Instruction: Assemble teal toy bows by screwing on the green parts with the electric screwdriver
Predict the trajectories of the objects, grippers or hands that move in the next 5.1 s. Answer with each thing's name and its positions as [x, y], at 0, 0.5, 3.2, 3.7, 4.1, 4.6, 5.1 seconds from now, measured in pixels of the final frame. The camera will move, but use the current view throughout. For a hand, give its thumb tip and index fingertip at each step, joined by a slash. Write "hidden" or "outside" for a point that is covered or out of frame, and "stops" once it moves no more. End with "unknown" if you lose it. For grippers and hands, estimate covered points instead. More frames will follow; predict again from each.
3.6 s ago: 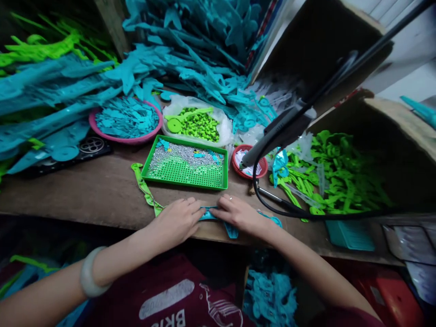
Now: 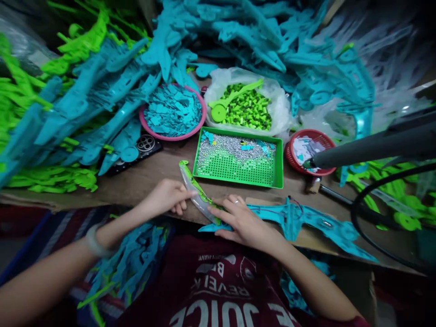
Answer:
clear plastic blade: [198, 200] [195, 206] [183, 189] stops
green limb cover with disc: hidden hidden [129, 185] [184, 166] [204, 198] [205, 196] [206, 193]
left hand: [201, 190]/[186, 197] [174, 181]/[171, 193] [143, 202]/[160, 210] [204, 198]/[213, 180] [195, 217]/[205, 211] [200, 219]/[205, 215] [208, 234]/[215, 225]
right hand: [216, 234]/[207, 210] [217, 231]/[203, 207] [80, 198]/[102, 152] [207, 222]/[199, 190] [220, 229]/[220, 211] [231, 223]/[221, 210] [229, 221]/[227, 216]

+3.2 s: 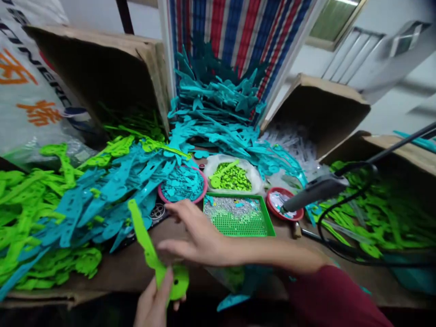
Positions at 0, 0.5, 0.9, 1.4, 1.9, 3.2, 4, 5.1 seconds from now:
teal toy bow body: [258, 276] [258, 276] [258, 276] [258, 276] [258, 276] [248, 298] [278, 270] [228, 262]
clear plastic blade: [217, 275] [217, 275] [217, 275] [217, 275] [217, 275] [201, 294] [210, 278] [203, 269]
green limb cover with disc: [153, 256] [205, 228] [216, 260] [216, 259] [215, 255] [220, 290] [222, 278] [219, 270]
grey electric screwdriver: [315, 193] [315, 193] [315, 193] [315, 193] [315, 193] [315, 193] [315, 193] [233, 196]
left hand: [170, 271]/[179, 282] [226, 255]/[225, 238] [211, 286]/[220, 277] [217, 288]/[219, 282] [228, 307]/[232, 292] outside/[248, 326] outside/[254, 312] [239, 315]/[246, 293]
right hand: [148, 266]/[155, 225] [230, 282]/[220, 248] [237, 298]/[232, 273] [246, 287]/[233, 273] [242, 286]/[240, 279] [161, 248]/[181, 262] [289, 235]/[293, 228] [212, 209]/[215, 201]

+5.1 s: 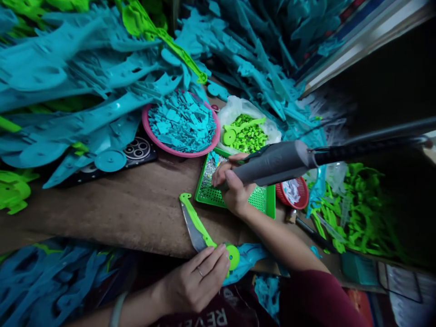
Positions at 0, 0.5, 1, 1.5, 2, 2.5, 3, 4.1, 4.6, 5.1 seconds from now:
grey electric screwdriver: [272, 164] [288, 173] [320, 192] [270, 173] [265, 175] [307, 288] [325, 259] [374, 226] outside outside
left hand: [218, 282]/[231, 265] [222, 283]/[232, 266] [220, 284]/[231, 267] [219, 284]/[231, 266] [218, 284]/[230, 267] [218, 289]/[223, 274] [220, 284]/[225, 269] [215, 272]/[226, 262] [214, 276]/[222, 268] [211, 268]/[223, 261]

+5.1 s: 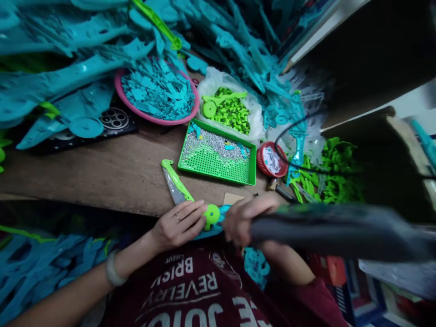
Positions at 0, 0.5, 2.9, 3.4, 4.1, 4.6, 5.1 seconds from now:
teal toy bow body: [223, 216] [241, 205] [203, 200] stops
green limb cover with disc: [186, 193] [160, 196] stops
grey electric screwdriver: [327, 232] [380, 218] [410, 183] stops
green ribbed limb half with disc: hidden hidden hidden [334, 184] [275, 240] [250, 257] [241, 258]
left hand: [195, 224]/[205, 217] [232, 235]/[240, 217] [334, 213]/[335, 207] [325, 186]/[326, 177] [287, 255]/[276, 249] [263, 266]/[260, 257] [258, 268]/[250, 266]
right hand: [288, 231]/[271, 204] [332, 208]/[341, 205] [318, 224]/[308, 228] [311, 216]/[303, 212] [302, 249]/[299, 255] [266, 253]/[258, 251] [254, 258]/[251, 251]

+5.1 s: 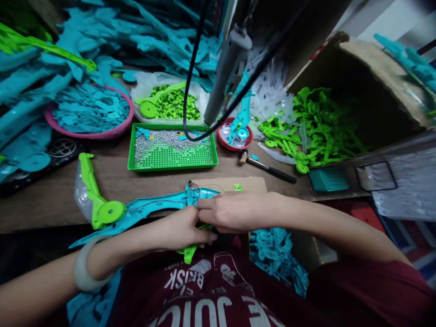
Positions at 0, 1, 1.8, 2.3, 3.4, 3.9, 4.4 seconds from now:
green ribbed limb half with disc: [199, 234] [212, 166] [206, 190] [204, 185] [204, 183] [206, 188] [209, 194]
left hand: [216, 239]/[215, 240] [190, 178]/[199, 166] [212, 206]/[216, 195] [207, 196]/[207, 214] [208, 190]/[202, 212] [208, 195]/[203, 214] [211, 199]/[206, 218]
right hand: [211, 230]/[208, 225] [217, 210]/[210, 211] [220, 184]/[217, 185] [217, 185]/[212, 189] [214, 183]/[210, 192] [214, 192]/[211, 193] [217, 192]/[213, 195]

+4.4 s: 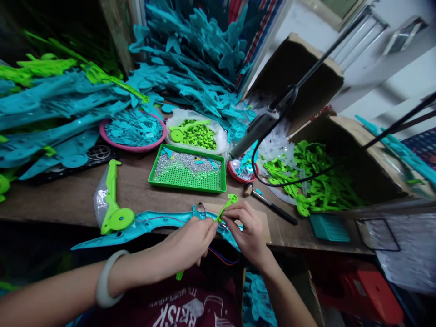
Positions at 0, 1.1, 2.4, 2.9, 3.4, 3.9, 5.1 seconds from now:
green ribbed limb half with disc: [218, 218] [295, 220] [259, 221] [253, 217] [258, 213] stops
left hand: [219, 223]/[210, 243] [262, 238]/[257, 197] [243, 236]/[241, 241] [242, 228]/[241, 230] [245, 223]/[245, 224] [242, 216]/[239, 220] [237, 216]/[235, 218]
right hand: [226, 217]/[223, 220] [316, 231]/[316, 223] [273, 215]/[269, 214] [275, 201]/[271, 199] [258, 218]/[252, 216] [259, 220]/[254, 220] [256, 225]/[247, 216]

